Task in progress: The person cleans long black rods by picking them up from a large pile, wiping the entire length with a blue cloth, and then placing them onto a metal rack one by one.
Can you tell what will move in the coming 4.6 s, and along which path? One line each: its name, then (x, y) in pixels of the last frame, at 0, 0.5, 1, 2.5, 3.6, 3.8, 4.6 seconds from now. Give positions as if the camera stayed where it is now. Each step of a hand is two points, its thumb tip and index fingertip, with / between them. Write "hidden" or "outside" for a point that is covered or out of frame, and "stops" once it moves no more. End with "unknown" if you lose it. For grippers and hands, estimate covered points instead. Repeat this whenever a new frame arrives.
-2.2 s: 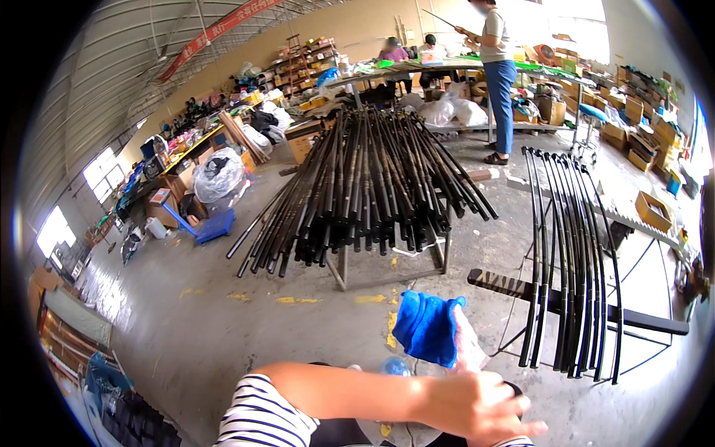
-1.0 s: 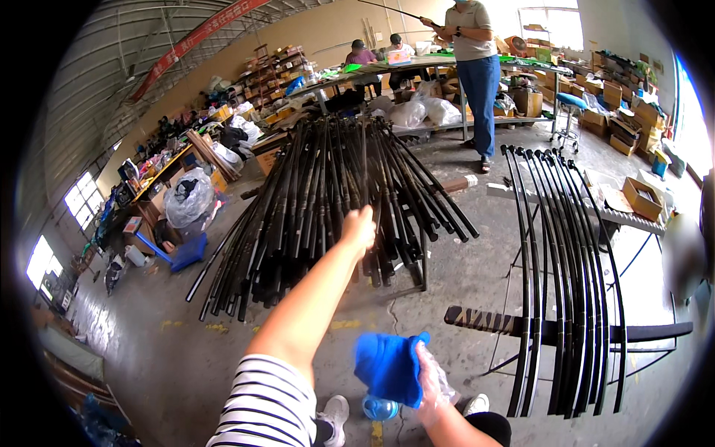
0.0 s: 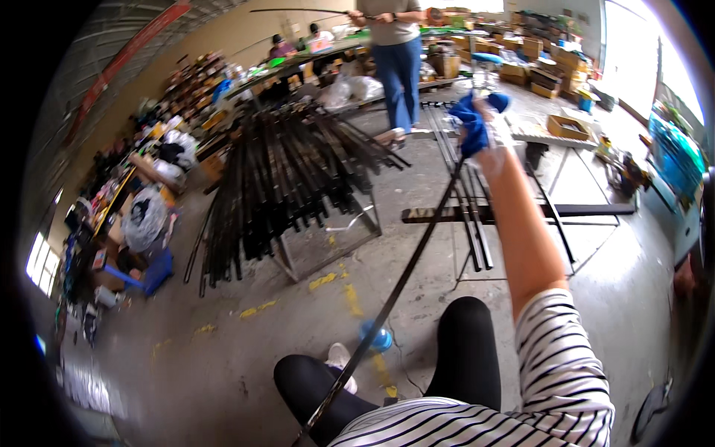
blue cloth: (474, 123) (486, 137) (355, 322) (351, 357) (345, 315) stops
long black rod: (397, 291) (404, 303) (401, 152) (127, 196) (473, 175) (474, 177) hidden
left hand: outside (301, 445)/outside (372, 385)/(362, 386) (306, 323)/(311, 323) (492, 213)/(484, 229) (494, 213)/(488, 231) (272, 195)/(260, 195)
right hand: (478, 96)/(474, 103) (490, 97)/(490, 117) (340, 310)/(342, 300) (347, 378)/(349, 370) (347, 333)/(343, 321) (339, 325)/(334, 312) (351, 324)/(356, 321)

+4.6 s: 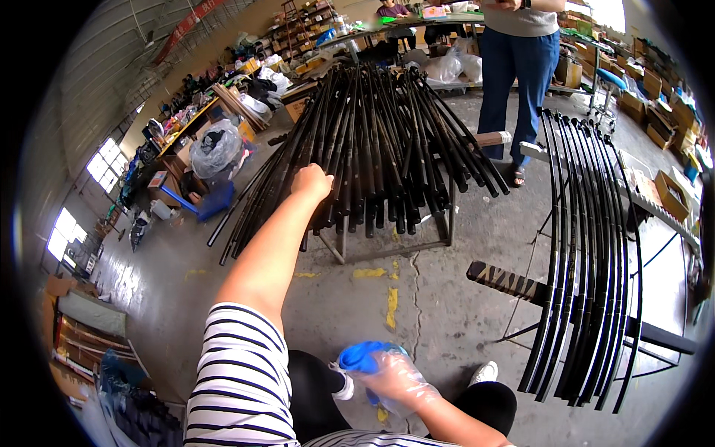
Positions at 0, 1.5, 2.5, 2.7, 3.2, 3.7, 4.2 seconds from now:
blue cloth: (363, 358) (519, 287) (337, 415) (328, 425) (334, 429) (355, 436) (385, 406)
long black rod: (321, 134) (399, 375) (434, 349) (495, 313) (501, 323) (457, 268) (431, 204)
left hand: (330, 176)/(315, 172) (265, 431)/(259, 433) outside outside/(333, 440) outside/(335, 435) (329, 412)/(335, 391) (396, 383)/(395, 361)
right hand: (355, 372)/(368, 363) (614, 273)/(546, 240) (315, 397)/(341, 379) (308, 413)/(321, 413) (312, 426)/(330, 417) (327, 442)/(334, 433) (348, 407)/(356, 386)

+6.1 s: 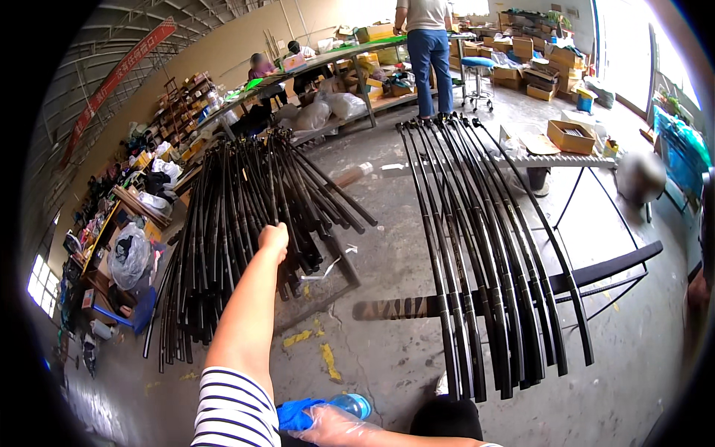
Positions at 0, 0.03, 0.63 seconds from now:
blue cloth: (297, 415) (297, 413) (320, 408)
long black rod: (273, 196) (274, 192) (205, 269)
left hand: (283, 224)/(286, 239) (280, 218)/(284, 233) (234, 423)/(230, 437)
right hand: (297, 438)/(297, 418) (295, 435)/(299, 419) (307, 410)/(306, 400)

